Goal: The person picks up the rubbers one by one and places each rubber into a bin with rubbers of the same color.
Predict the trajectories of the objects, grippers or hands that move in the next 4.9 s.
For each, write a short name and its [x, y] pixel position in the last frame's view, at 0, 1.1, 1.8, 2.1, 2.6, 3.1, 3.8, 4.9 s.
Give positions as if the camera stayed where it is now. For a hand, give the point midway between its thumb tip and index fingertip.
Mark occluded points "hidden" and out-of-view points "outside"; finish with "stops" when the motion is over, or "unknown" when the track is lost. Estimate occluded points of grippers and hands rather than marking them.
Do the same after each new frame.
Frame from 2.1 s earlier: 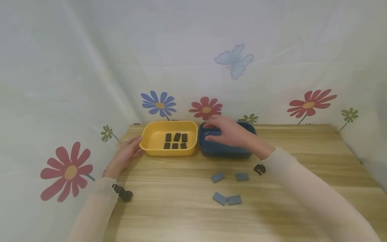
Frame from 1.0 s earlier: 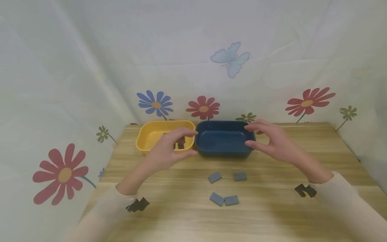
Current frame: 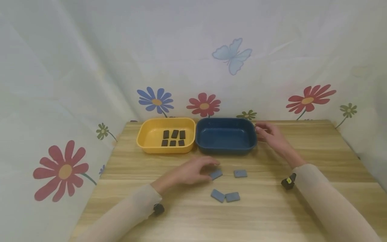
blue-gray rubber: [216, 174] [216, 175] [216, 175] [218, 175] [218, 175] [219, 158] [219, 129] [218, 129]
left hand: [212, 170] [213, 173] [213, 173] [215, 173] [214, 172] [214, 157] [214, 128] [214, 128]

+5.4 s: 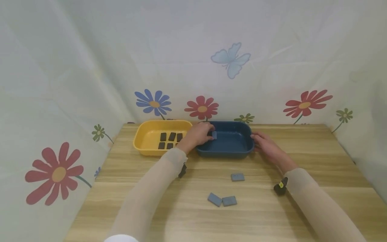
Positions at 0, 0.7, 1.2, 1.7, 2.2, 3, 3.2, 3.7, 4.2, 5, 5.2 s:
left hand: [210, 134] [209, 135] [210, 135] [210, 135] [211, 134] [220, 133] [224, 142] [235, 166] [233, 173] [236, 177] [236, 178]

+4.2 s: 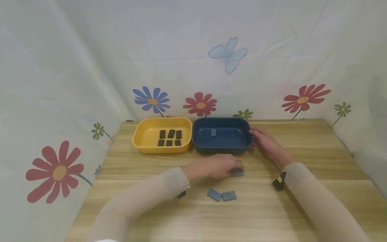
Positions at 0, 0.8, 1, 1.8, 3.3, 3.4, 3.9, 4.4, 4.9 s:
blue-gray rubber: [237, 173] [238, 174] [239, 173] [239, 175] [240, 175] [240, 175] [240, 170] [232, 136] [225, 130]
left hand: [232, 169] [235, 172] [235, 173] [234, 172] [234, 172] [234, 173] [234, 168] [227, 137] [221, 130]

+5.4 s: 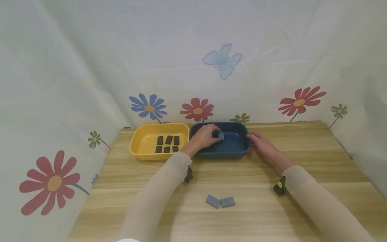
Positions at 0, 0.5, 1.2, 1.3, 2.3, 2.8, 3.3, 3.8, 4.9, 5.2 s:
left hand: [216, 135] [216, 136] [216, 136] [216, 136] [214, 133] [211, 145] [209, 180] [209, 200] stops

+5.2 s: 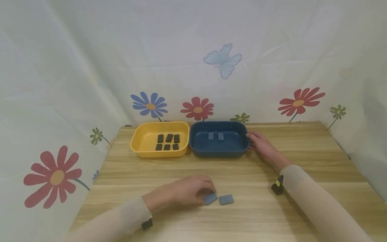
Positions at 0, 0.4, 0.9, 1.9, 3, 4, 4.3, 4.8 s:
blue-gray rubber: [210, 198] [210, 199] [212, 193] [211, 137] [211, 143] stops
left hand: [207, 196] [206, 195] [208, 190] [206, 138] [206, 143] stops

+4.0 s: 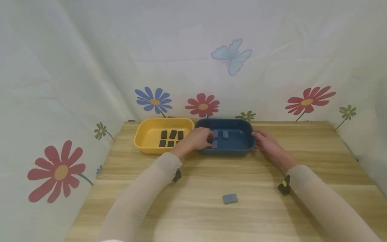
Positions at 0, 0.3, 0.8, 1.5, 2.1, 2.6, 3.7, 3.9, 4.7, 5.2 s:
left hand: [210, 143] [210, 143] [211, 143] [211, 143] [211, 143] [212, 140] [227, 186] [227, 193] [227, 197] [226, 197]

